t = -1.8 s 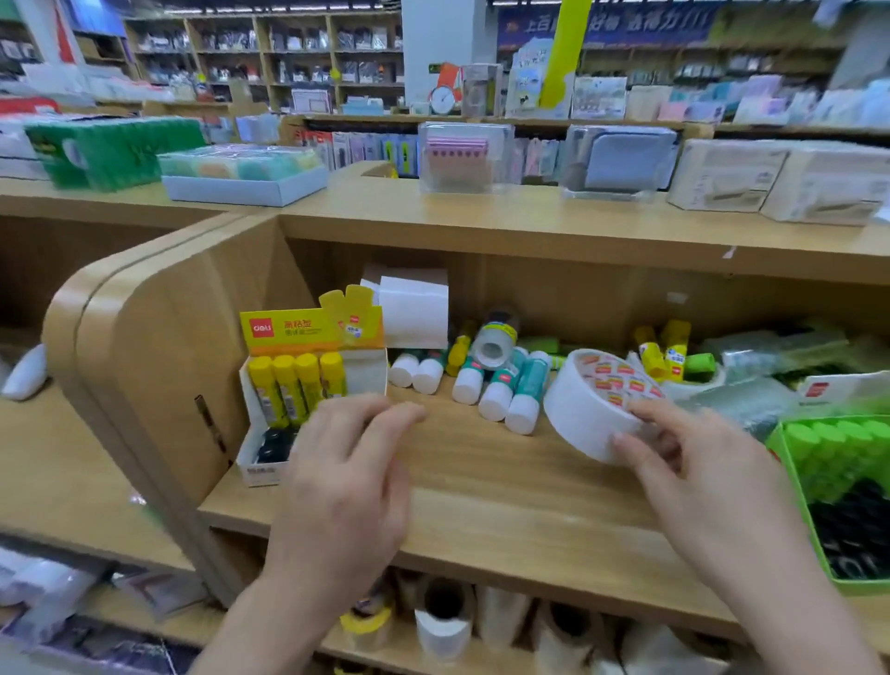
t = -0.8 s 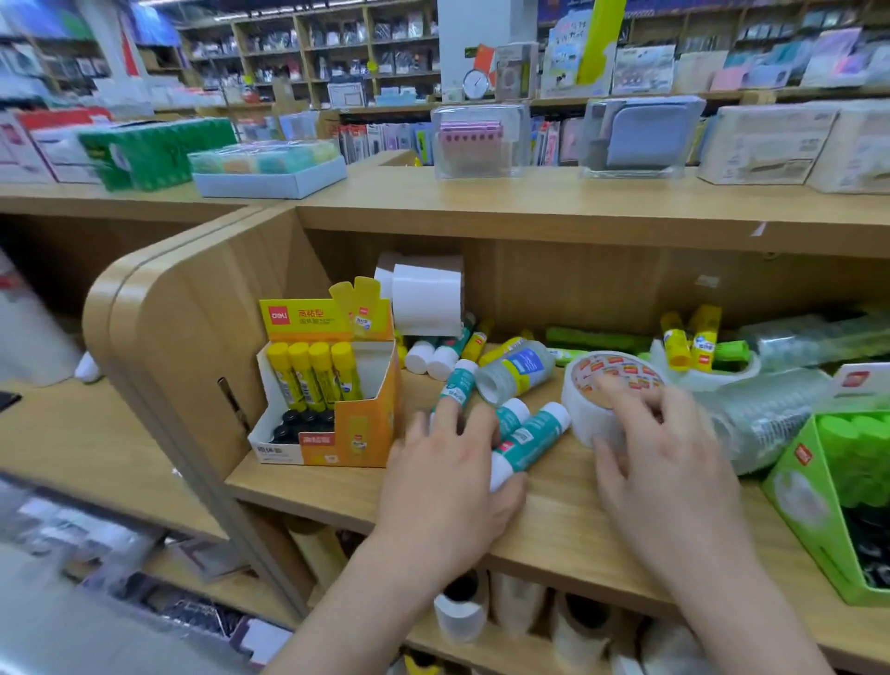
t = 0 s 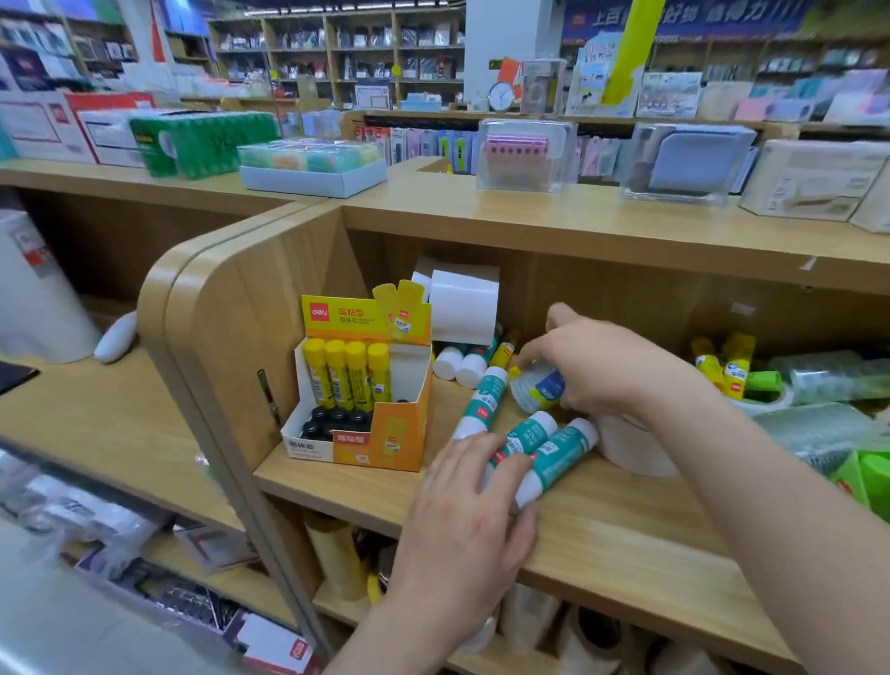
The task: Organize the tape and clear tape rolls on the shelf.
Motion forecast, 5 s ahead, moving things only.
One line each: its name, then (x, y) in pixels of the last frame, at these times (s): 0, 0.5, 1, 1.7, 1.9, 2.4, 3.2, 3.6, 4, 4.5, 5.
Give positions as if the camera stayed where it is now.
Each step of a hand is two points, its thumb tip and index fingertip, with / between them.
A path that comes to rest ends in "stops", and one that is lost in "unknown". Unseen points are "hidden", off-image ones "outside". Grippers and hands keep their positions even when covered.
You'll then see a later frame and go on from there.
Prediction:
stack of small clear tape rolls: (540, 385) (541, 362) stops
teal and white glue stick: (556, 461) (559, 458) (468, 460) stops
teal and white glue stick: (521, 440) (532, 435) (503, 442) (464, 452) (453, 454) stops
yellow glue stick: hidden hidden hidden (593, 310) (581, 365) (389, 439) (380, 349) (400, 352) (400, 379) (402, 383) (398, 373)
green glue stick: hidden hidden hidden (600, 296) (582, 346) (551, 428) (473, 388) (467, 413) (466, 408) (468, 389) (465, 360)
left hand: (531, 502)/(524, 461) (542, 481)/(535, 434) (595, 435)/(581, 370) (543, 445)/(535, 415) (570, 428)/(557, 364) (357, 372)/(360, 359) (354, 318)/(354, 290) (399, 342)/(410, 315) (404, 357)/(404, 341) (401, 353)/(402, 347) (383, 333)/(403, 307)
right hand: (559, 386)/(512, 360) (567, 321)/(530, 306) (563, 389)/(536, 365) (599, 325)/(591, 296) (575, 390)/(562, 356) (497, 411)/(486, 446) (408, 388)/(403, 364) (437, 417)/(408, 379) (439, 411)/(405, 375) (447, 403)/(406, 377) (445, 383)/(415, 347)

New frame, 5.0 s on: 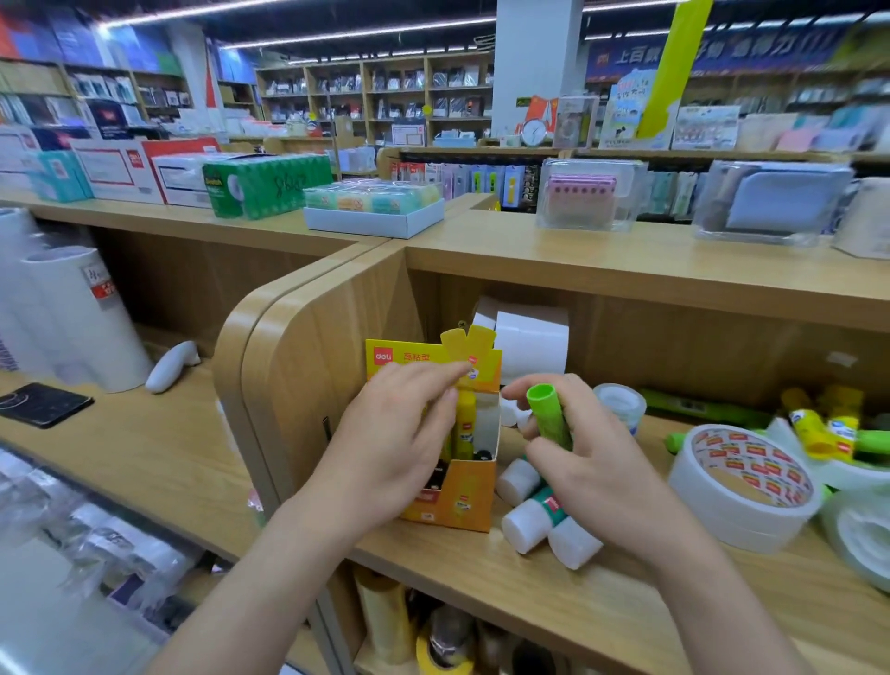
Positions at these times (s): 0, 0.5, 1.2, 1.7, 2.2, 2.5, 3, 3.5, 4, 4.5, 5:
green glue stick: (549, 415) (591, 439) (802, 518) (809, 568) (800, 597) (798, 599) (795, 591) outside outside outside outside
green glue stick: hidden hidden hidden hidden (745, 426) (742, 431) (759, 406) (868, 444) outside outside outside
green glue stick: hidden hidden hidden hidden hidden hidden hidden (756, 580) outside outside outside
green glue stick: hidden hidden hidden hidden hidden hidden hidden (796, 591) outside outside outside
left hand: (458, 382)/(476, 354) (565, 484)/(546, 457) (709, 389)/(745, 386) (768, 435)/(721, 411) (731, 452)/(715, 428) (726, 437)/(709, 424) (751, 397)/(714, 384) (813, 494)/(833, 473) outside outside outside
right hand: (524, 438)/(496, 400) (588, 438)/(586, 396) (753, 498)/(759, 459) (783, 543)/(781, 512) (777, 659)/(795, 602) outside/(791, 610) outside/(787, 602) outside outside outside outside

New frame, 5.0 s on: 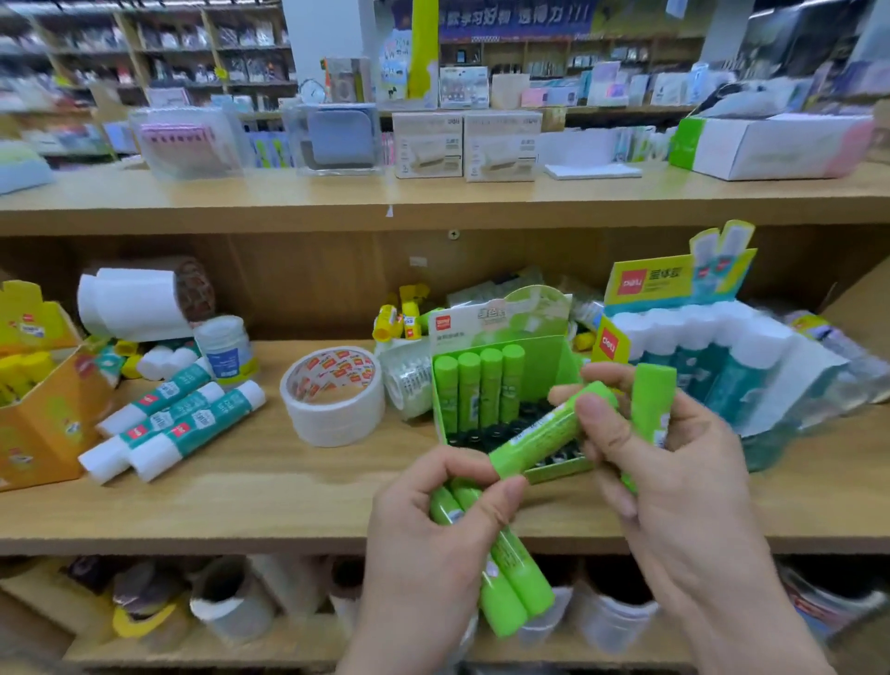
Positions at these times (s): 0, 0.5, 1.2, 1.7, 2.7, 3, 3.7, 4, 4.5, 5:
green glue stick: (649, 418) (573, 359) (541, 373) (648, 396) (622, 353) (578, 371) (554, 389) (555, 387) (578, 372) (578, 372)
green glue stick: (552, 430) (542, 384) (524, 396) (546, 378) stops
green glue stick: (480, 568) (447, 563) (410, 558) (448, 524) (499, 514) (478, 505) (469, 507) (463, 489) (482, 461) (498, 438)
green glue stick: (509, 557) hidden hidden (478, 517) (524, 504) (497, 491) (488, 492) (495, 480) (516, 434) (546, 407)
left hand: (538, 489)/(507, 481) (482, 446)/(485, 438) (448, 457)/(453, 455) (510, 440)/(521, 433) (541, 436)/(547, 409) (509, 428)/(520, 415) (497, 427)/(507, 425) (495, 405)/(502, 391) (479, 381)/(488, 336) (511, 457)/(466, 396)
right hand: (580, 409)/(582, 380) (539, 372)/(558, 353) (538, 387)/(526, 359) (625, 338)/(565, 375) (609, 349)/(633, 317) (567, 377)/(570, 348) (574, 389)/(564, 384) (564, 388)/(555, 371) (502, 477)/(476, 412) (545, 431)/(524, 387)

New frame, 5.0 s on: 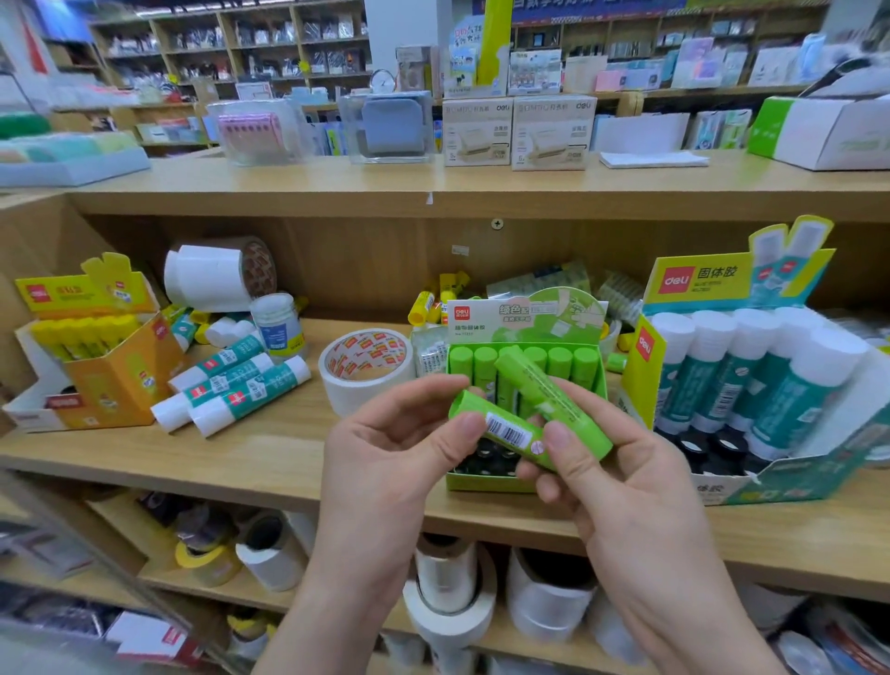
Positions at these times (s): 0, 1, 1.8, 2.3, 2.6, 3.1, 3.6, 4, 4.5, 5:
teal and white glue stick: (250, 395) (250, 395) (250, 395) (250, 395) (250, 395) (250, 395) (250, 395) (250, 395) (252, 397) (158, 382)
teal and white glue stick: (213, 391) (213, 391) (213, 391) (213, 391) (213, 391) (213, 391) (213, 391) (213, 391) (213, 391) (183, 368)
green glue stick: (503, 429) (396, 411) (461, 397) stops
green glue stick: (555, 402) (551, 401) (559, 415) (551, 415) (545, 419) (520, 396) (485, 399) stops
left hand: (514, 448)/(478, 384) (407, 411)/(386, 343) (479, 396)/(477, 346) (468, 380)/(461, 350) (464, 385)/(460, 352) (462, 437)/(467, 360) (457, 439)/(462, 359) (457, 435)/(461, 357) (263, 418)/(254, 381) (193, 414)/(175, 344)
right hand: (551, 426)/(536, 380) (552, 412)/(553, 386) (551, 427)/(567, 401) (552, 429)/(564, 394) (542, 426)/(557, 395) (521, 395)/(524, 348) (492, 392)/(492, 365) (490, 402)/(482, 371) (395, 386)/(385, 348) (213, 416)/(225, 370)

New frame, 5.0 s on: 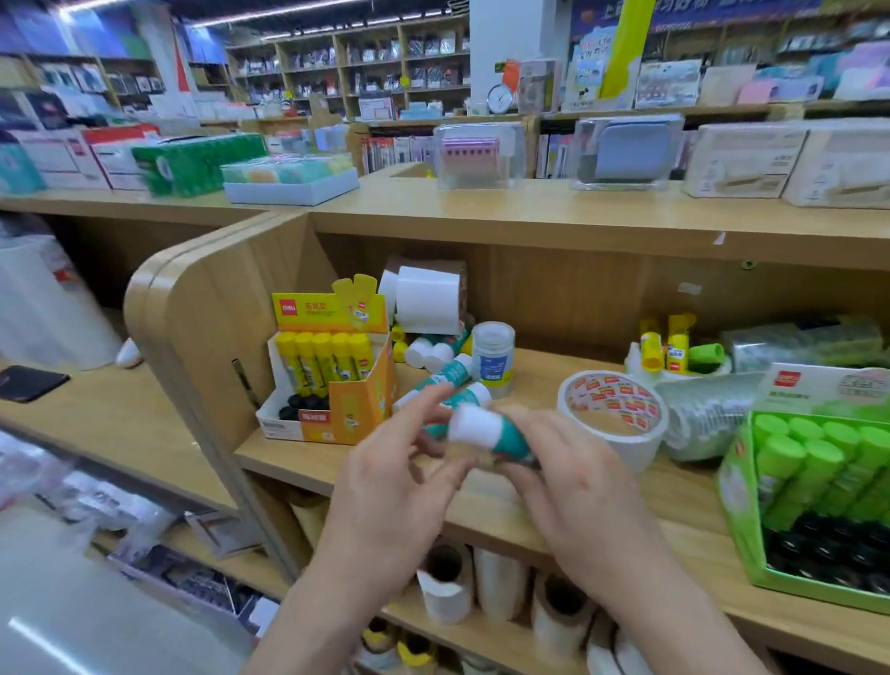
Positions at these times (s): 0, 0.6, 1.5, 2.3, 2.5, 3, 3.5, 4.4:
teal and white glue stick: (494, 433) (537, 454) (683, 584) outside outside outside outside outside
teal and white glue stick: (459, 405) (448, 428) (538, 494) outside outside outside outside outside
left hand: (473, 457)/(468, 383) (438, 437)/(432, 415) (486, 485)/(489, 416) outside outside outside outside outside
right hand: (494, 461)/(491, 409) (492, 443)/(515, 424) (598, 541)/(626, 507) outside outside outside outside outside

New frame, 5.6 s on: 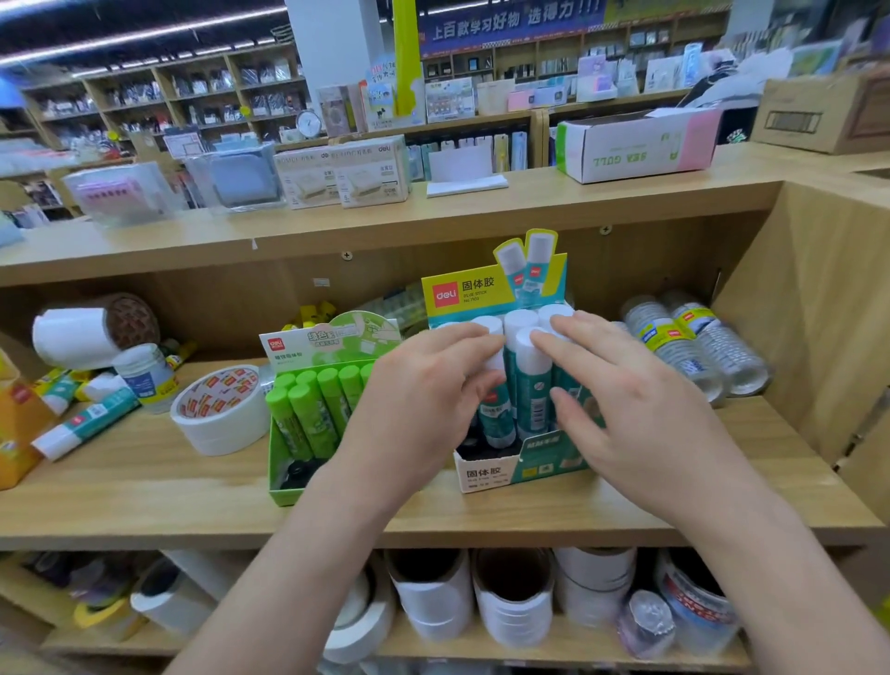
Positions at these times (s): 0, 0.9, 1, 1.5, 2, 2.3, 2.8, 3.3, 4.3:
stack of small clear tape rolls: (147, 377) (147, 377) (147, 377) (147, 377) (99, 369) (153, 360) (76, 349) stops
teal and white glue stick: (86, 423) (86, 423) (86, 423) (86, 423) (91, 437) (94, 446) (100, 462) (94, 454) (9, 408)
teal and white glue stick: hidden hidden hidden hidden hidden hidden (78, 414) (91, 410) outside
wide white tape roll: (100, 333) (100, 333) (100, 333) (100, 333) (100, 333) (100, 333) (109, 340) outside outside
yellow glue stick: hidden hidden hidden hidden (119, 364) (119, 364) (118, 363) (118, 363) (57, 441)
left hand: (493, 372)/(493, 338) (433, 403)/(443, 357) (365, 417)/(380, 392) (88, 468)/(117, 432) (115, 419)/(113, 365) (141, 400)/(145, 363) (97, 458)/(89, 430) (92, 454)/(83, 404) outside
right hand: (560, 390)/(537, 335) (524, 388)/(515, 335) (485, 393)/(465, 348) (150, 437)/(144, 428) (103, 372)/(101, 336) (187, 345)/(185, 326) (151, 388)/(165, 378) (107, 364)/(111, 354) (2, 461)/(32, 412)

